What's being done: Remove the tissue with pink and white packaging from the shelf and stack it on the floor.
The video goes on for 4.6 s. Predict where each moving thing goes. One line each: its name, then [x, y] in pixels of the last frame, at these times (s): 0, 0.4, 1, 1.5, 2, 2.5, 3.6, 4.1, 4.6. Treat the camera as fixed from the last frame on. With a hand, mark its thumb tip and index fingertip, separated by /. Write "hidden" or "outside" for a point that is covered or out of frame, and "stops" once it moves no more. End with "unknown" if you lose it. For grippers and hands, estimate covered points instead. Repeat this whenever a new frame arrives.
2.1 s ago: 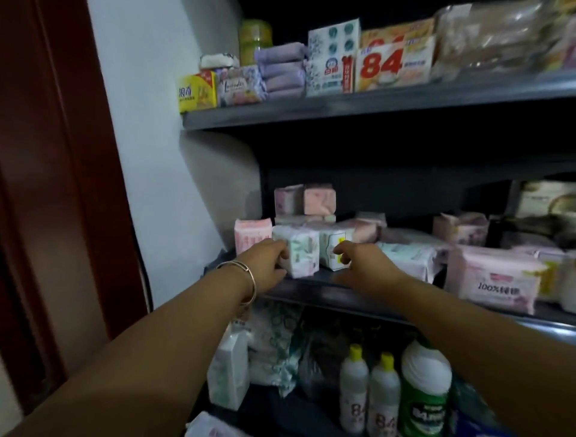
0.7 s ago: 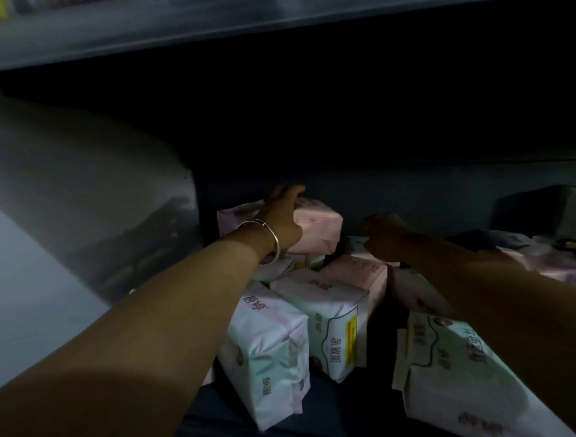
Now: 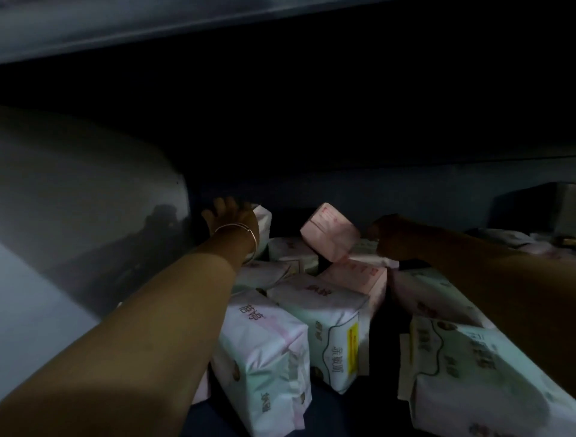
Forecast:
long pink, white and mint tissue pack: [257, 225] [261, 208] [319, 168] [347, 175] [239, 225] hidden hidden hidden hidden
long pink, white and mint tissue pack: [434, 294] [454, 299] [423, 291] [414, 248] [427, 301] hidden hidden hidden hidden
left hand: [251, 241]/[242, 203] [251, 225]/[233, 200] [314, 199]/[280, 162] [341, 209]/[301, 172] [251, 251]/[142, 216] unknown
right hand: [378, 245]/[371, 238] [398, 286]/[404, 258] [409, 305]/[430, 289] [415, 271]/[427, 212] [399, 323]/[461, 232] unknown

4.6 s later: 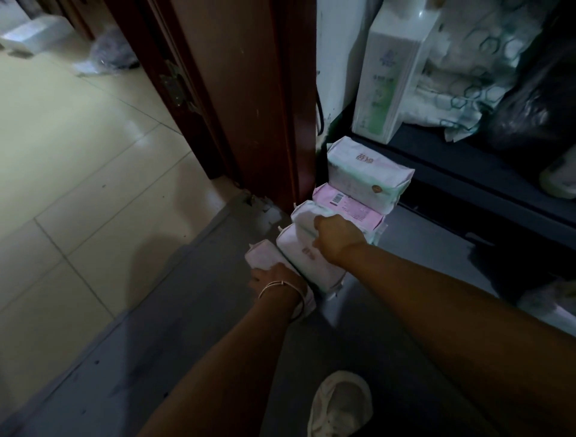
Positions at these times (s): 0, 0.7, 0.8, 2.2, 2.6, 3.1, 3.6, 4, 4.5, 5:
long pink, white and mint tissue pack: [275, 270] hidden hidden hidden [285, 276] stops
long pink, white and mint tissue pack: [309, 258] hidden hidden hidden [320, 265] stops
left hand: [287, 266]/[268, 267] outside outside unknown
right hand: [313, 236]/[317, 220] outside outside unknown

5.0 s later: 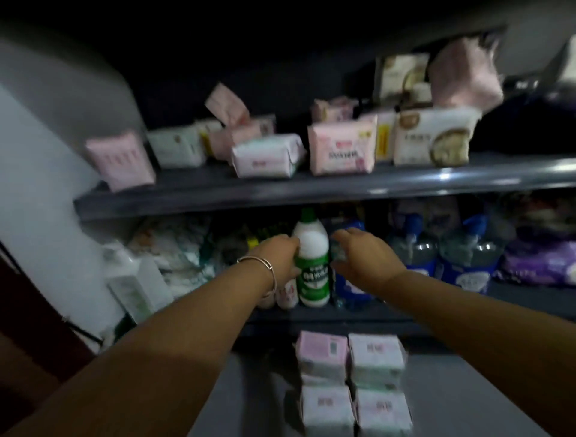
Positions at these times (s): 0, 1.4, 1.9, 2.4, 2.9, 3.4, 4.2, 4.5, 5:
white and mint tissue pack: [177, 146] [186, 148] [187, 144] [193, 139] [228, 259] [302, 404] [333, 396] stops
mint tissue pack with pink barcode side: [267, 156] [250, 147] [244, 149] [245, 135] [317, 270] [376, 403] [384, 397] [394, 405] [394, 405]
left hand: [300, 267]/[296, 249] [186, 154]/[186, 119] [188, 153]/[193, 120] [193, 154]/[206, 121] [245, 268]/[255, 217] [302, 416]/[312, 364] [341, 391]/[343, 342] [318, 305]/[317, 278] [231, 167]/[231, 157]
right hand: [331, 261]/[329, 235] [237, 164]/[246, 128] [230, 151]/[233, 136] [243, 155]/[250, 125] [314, 282]/[313, 236] [371, 417]/[362, 366] [373, 386]/[368, 348] [365, 285]/[356, 264] [270, 163]/[265, 144]

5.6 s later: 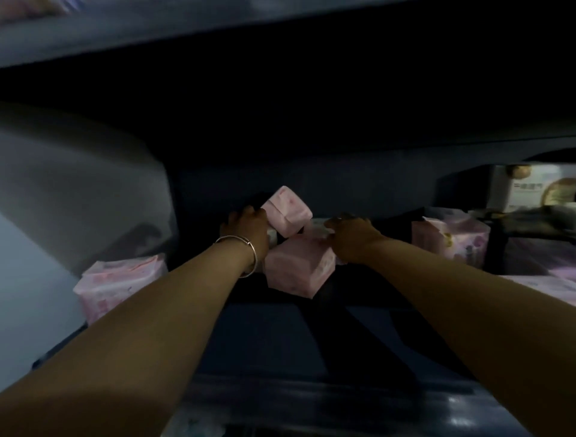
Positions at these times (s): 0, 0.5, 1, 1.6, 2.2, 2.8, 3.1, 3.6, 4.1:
white and mint tissue pack with yellow label: [268, 237] [253, 259] [244, 262] [242, 246] [274, 285] outside hidden outside outside
mint tissue pack with pink barcode side: [320, 231] [343, 253] [350, 238] [363, 232] [390, 276] outside hidden outside outside
left hand: [268, 237]/[262, 216] [286, 237]/[267, 216] [267, 249]/[245, 224] [251, 249]/[224, 211] [277, 329]/[256, 252] unknown
right hand: [326, 236]/[325, 224] [305, 223]/[313, 221] [324, 241]/[347, 229] [361, 239]/[378, 210] [432, 324]/[424, 246] unknown

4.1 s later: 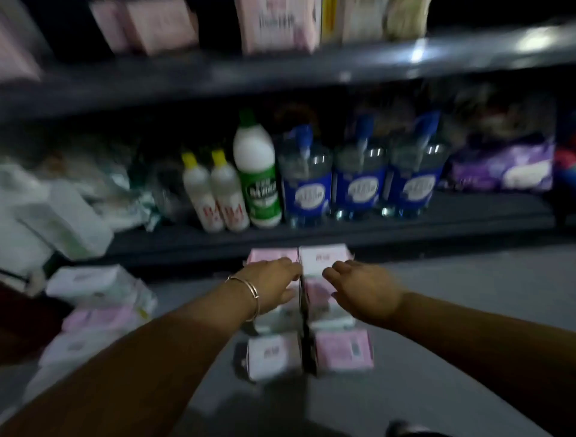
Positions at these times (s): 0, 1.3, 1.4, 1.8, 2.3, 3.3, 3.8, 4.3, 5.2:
pink 100% cotton pack: [277, 23] [277, 23] [277, 23] [280, 25] [259, 1] [99, 251] [175, 307] [198, 299] [172, 293]
pink 100% cotton pack: hidden outside outside outside outside [69, 190] [197, 279] [210, 296] hidden
left hand: [298, 288]/[298, 272] [375, 7]/outside [383, 8]/outside [342, 2]/outside [262, 18]/outside [86, 267]/[96, 220] [161, 316]/[174, 281] [196, 308]/[199, 278] [140, 146]/[156, 131]
right hand: [331, 285]/[322, 272] outside outside outside outside [122, 181]/[130, 193] [201, 293]/[211, 257] [221, 310]/[218, 274] [182, 138]/[179, 130]

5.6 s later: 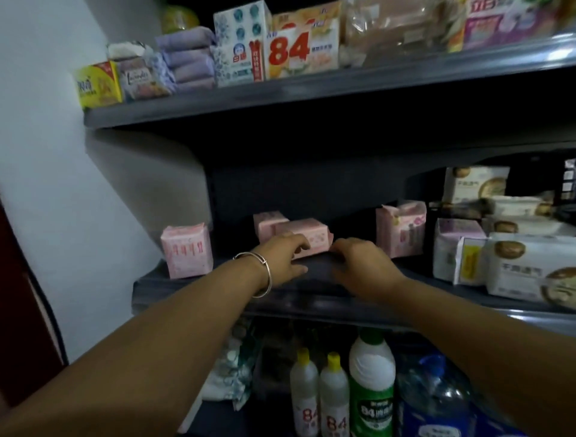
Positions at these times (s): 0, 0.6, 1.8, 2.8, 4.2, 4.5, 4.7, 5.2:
pink tissue pack with red print: [187, 250] [187, 250] [241, 241] outside hidden outside outside outside
salmon pink tissue pack: [306, 236] [292, 237] [279, 245] [277, 410] outside outside outside outside
left hand: [306, 268]/[308, 245] [237, 232]/[205, 208] [247, 233]/[229, 217] outside/[189, 403] unknown
right hand: [332, 268]/[329, 248] [280, 242]/[296, 211] [269, 240]/[283, 213] [280, 428]/[285, 363] outside outside outside [273, 304]/[278, 289]

